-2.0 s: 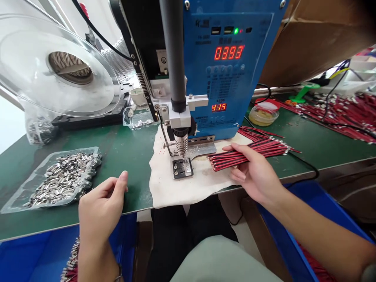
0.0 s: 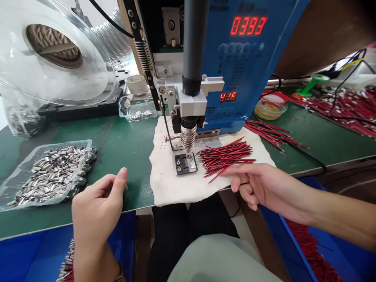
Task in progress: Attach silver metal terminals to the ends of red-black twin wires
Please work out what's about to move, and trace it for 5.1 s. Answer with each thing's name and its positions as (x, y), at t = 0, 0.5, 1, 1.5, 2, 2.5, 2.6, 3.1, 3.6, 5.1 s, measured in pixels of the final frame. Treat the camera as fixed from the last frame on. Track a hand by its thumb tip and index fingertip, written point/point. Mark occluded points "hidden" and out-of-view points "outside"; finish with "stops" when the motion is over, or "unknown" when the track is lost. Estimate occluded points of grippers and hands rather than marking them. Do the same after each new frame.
single red-black twin wire: hidden hidden hidden hidden hidden (221, 145) (221, 145) (225, 149) (221, 149) (214, 158)
right hand: (231, 172)/(221, 174) (227, 171)/(216, 173) (226, 158)/(229, 164) (220, 149)/(219, 151) (218, 152)/(216, 154) (219, 143)/(221, 148) (221, 142)/(222, 147) (220, 150)/(231, 150) (218, 149)/(228, 153) (216, 159)/(218, 163)

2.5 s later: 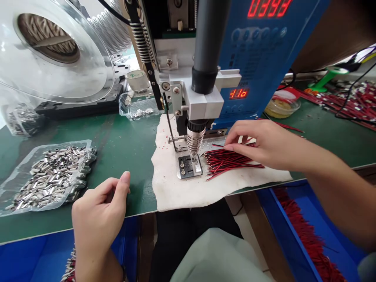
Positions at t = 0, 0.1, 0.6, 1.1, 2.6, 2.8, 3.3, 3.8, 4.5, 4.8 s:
single red-black twin wire: (229, 147) (229, 146) (234, 153) (233, 155) (224, 164) (221, 160) (211, 165) (206, 158) stops
left hand: (128, 180)/(125, 197) (128, 180)/(126, 197) (127, 180)/(125, 198) (127, 181)/(125, 197) (127, 181)/(125, 198) (127, 180)/(125, 197) outside/(10, 217) (61, 170)/(61, 169) (83, 159)/(77, 160) (73, 156)/(64, 156)
right hand: (228, 145)/(228, 150) (229, 144)/(230, 149) (229, 154)/(241, 153) (229, 155)/(241, 160) (227, 166)/(228, 169) (221, 162)/(226, 166) (211, 167)/(214, 169) (205, 159)/(208, 160) (203, 160)/(208, 159) (201, 157)/(206, 160)

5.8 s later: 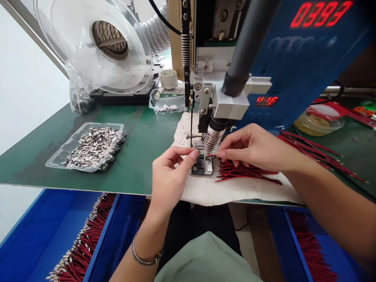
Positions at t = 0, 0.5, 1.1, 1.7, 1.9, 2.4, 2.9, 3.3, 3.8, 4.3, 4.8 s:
silver metal terminal: (199, 152) (204, 156) stops

